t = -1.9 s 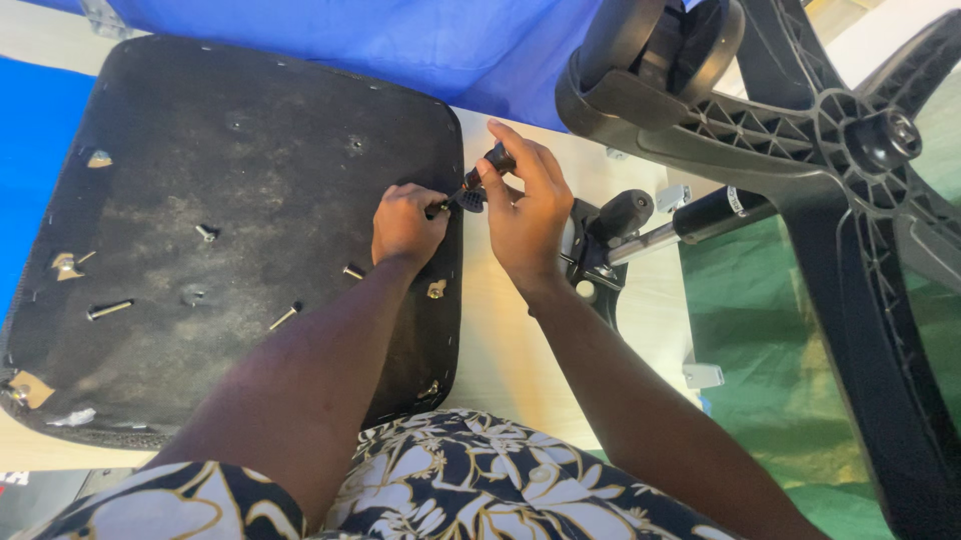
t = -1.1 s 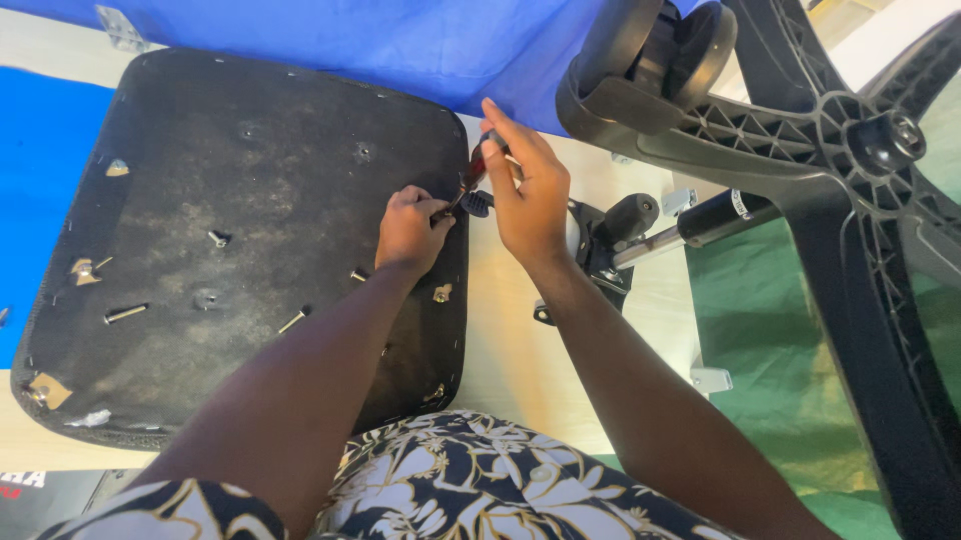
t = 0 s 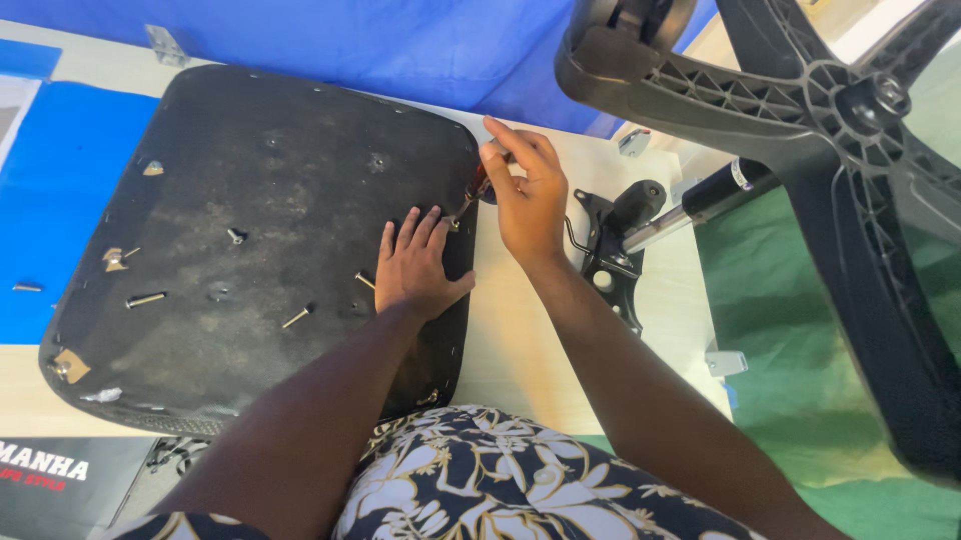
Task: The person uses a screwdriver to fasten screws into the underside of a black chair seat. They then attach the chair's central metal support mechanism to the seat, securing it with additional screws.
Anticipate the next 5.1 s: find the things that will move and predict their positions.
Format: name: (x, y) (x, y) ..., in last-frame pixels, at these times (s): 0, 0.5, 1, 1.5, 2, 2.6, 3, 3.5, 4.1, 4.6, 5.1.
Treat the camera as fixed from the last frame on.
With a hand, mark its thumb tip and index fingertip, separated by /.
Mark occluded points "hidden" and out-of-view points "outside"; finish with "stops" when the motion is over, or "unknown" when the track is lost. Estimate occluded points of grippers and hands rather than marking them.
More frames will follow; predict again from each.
screwdriver with dark red handle: (479, 180) (476, 193) (479, 197) (474, 205) (467, 201) stops
left hand: (470, 277)/(444, 218) (465, 263)/(444, 225) (452, 270)/(445, 228) stops
right hand: (490, 153)/(487, 125) (495, 164)/(494, 133) (496, 171)/(498, 146) (484, 176)/(484, 155) (480, 178)/(478, 153) (477, 179)/(477, 152) (477, 178)/(479, 153) (480, 175)/(484, 147) (483, 169)/(482, 138) (470, 179)/(471, 152) (464, 177)/(464, 149)

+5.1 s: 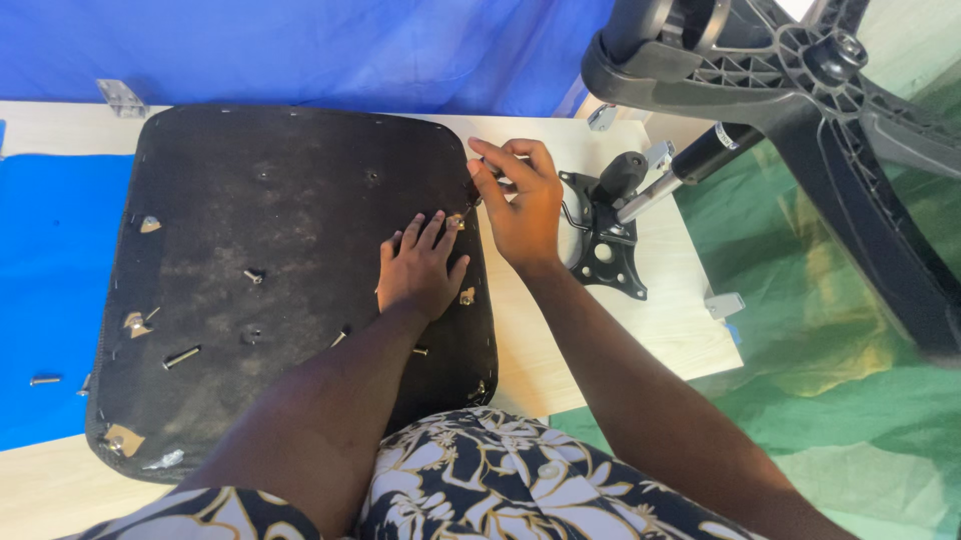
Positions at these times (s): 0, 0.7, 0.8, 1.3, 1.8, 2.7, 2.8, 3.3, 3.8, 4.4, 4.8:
right hand: (474, 166)/(472, 140) (490, 164)/(487, 139) (486, 161)/(488, 135) (503, 151)/(495, 120) (475, 166)/(475, 142) (479, 167)/(480, 140) (491, 160)/(482, 131) (484, 150)/(476, 126) (484, 159)/(477, 137) (492, 153)/(488, 126) (490, 155)/(484, 127)

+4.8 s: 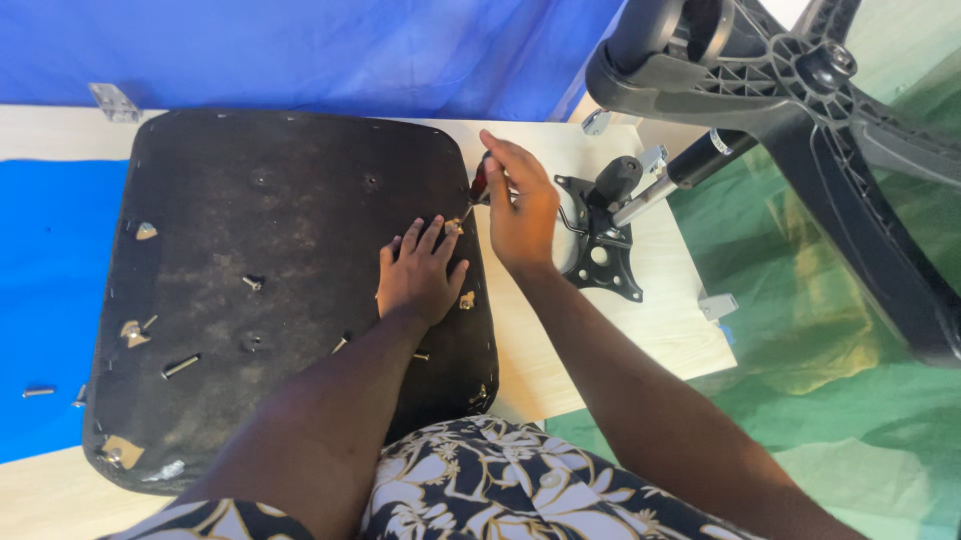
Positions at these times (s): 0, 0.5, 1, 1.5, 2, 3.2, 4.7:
right hand: (491, 161)/(484, 133) (480, 174)/(487, 135) (496, 164)/(501, 132) (500, 169)/(499, 136) (503, 158)/(497, 121) (495, 187)/(522, 177) (498, 191)/(514, 180)

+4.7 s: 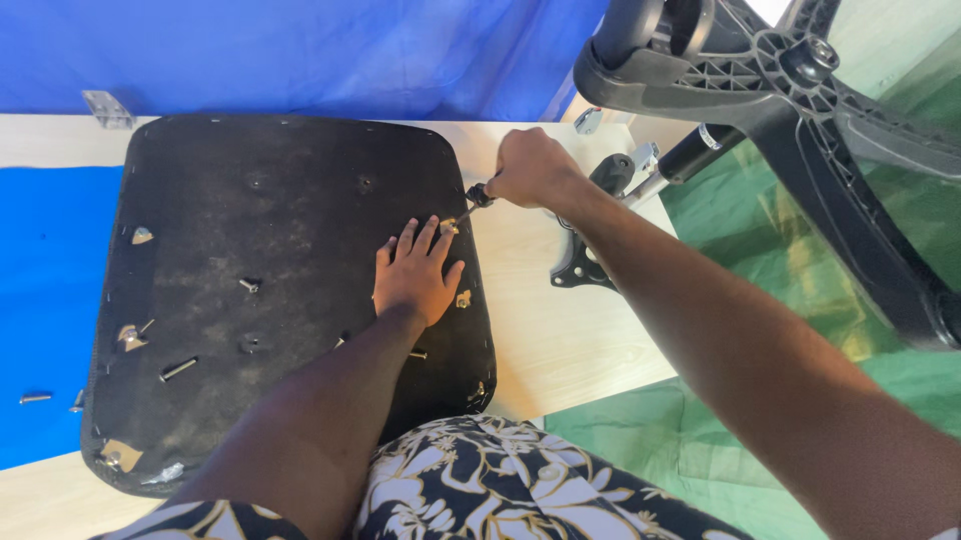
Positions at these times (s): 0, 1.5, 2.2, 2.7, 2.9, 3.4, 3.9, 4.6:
screwdriver with dark red handle: (483, 195) (501, 210) (434, 246) (372, 269) (329, 268) (219, 250) (145, 261) (157, 260)
black wheeled chair base with cylinder and metal mounting plate: (700, 148) (700, 148) (700, 148) (700, 148) (700, 148) (680, 158) (680, 183) (672, 101)
left hand: (459, 264)/(446, 227) (464, 243)/(447, 219) (439, 238)/(454, 249) (397, 288)/(365, 277) (337, 281)/(318, 275) (239, 260)/(206, 255) (160, 265)/(127, 268) (185, 263)/(138, 257)
right hand: (493, 193)/(510, 181) (494, 201)/(510, 208) (487, 266)/(484, 265) (681, 183)/(768, 184) (660, 179)/(718, 157) (652, 162)/(663, 154) (652, 178)/(662, 179) (611, 107)/(629, 101)

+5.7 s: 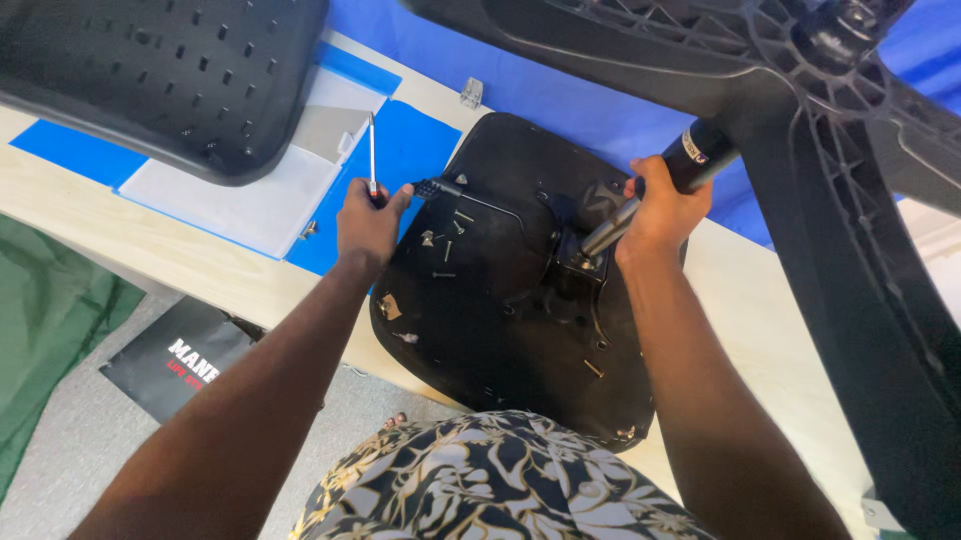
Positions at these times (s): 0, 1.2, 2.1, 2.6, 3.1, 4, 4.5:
screwdriver with dark red handle: (374, 183) (411, 228) (487, 252) (484, 250) (486, 252) (486, 257) (482, 260)
silver screw: (593, 368) (593, 368) (593, 368) (593, 368) (593, 368) (597, 344) (538, 296)
left hand: (409, 191)/(383, 203) (444, 241)/(418, 245) (488, 287)/(488, 262) (489, 287)/(482, 262) (490, 285)/(482, 267) (485, 288)/(483, 271) (486, 295)/(478, 272)
right hand: (641, 158)/(669, 155) (673, 185)/(680, 177) (605, 322)/(601, 310) (607, 325)/(601, 308) (605, 328)/(600, 306) (594, 346)/(599, 340) (533, 297)/(537, 288)

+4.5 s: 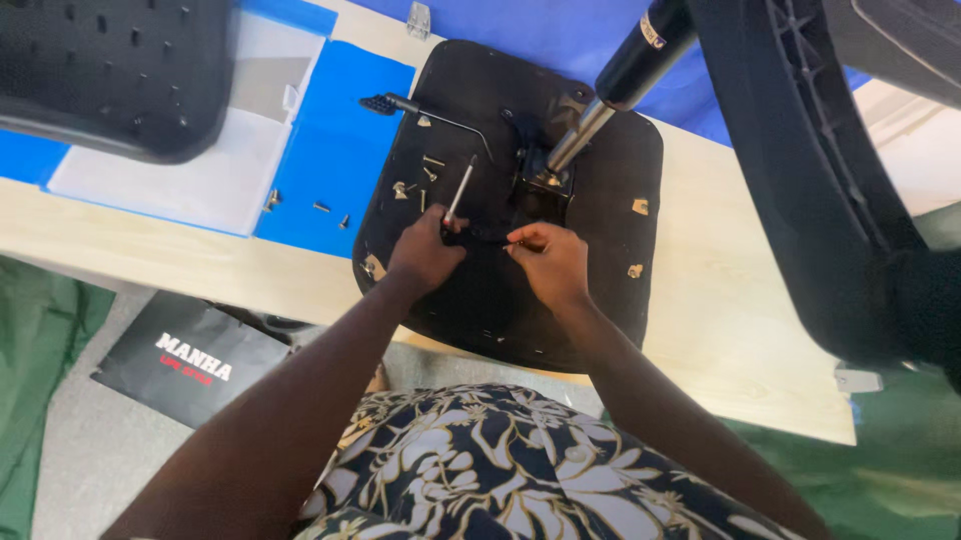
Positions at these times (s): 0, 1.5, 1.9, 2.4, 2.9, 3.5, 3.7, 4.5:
screwdriver with dark red handle: (451, 214) (459, 201) (551, 213) (564, 223) (556, 220) (555, 219) (555, 219) (549, 207)
silver screw: (509, 247) hidden hidden (511, 243) (520, 238) (522, 236) (522, 236) (538, 232)
left hand: (460, 251)/(448, 227) (465, 188)/(479, 197) (526, 191)/(544, 216) (493, 268)/(485, 233) (501, 260)/(488, 253) (500, 256)/(491, 249) (498, 256)/(489, 252) (494, 260)/(482, 251)
right hand: (509, 246)/(512, 236) (494, 247)/(509, 225) (591, 227)/(608, 202) (581, 215)/(600, 181) (561, 214)/(579, 183) (560, 212)/(583, 174) (553, 213)/(579, 169) (572, 202)/(572, 155)

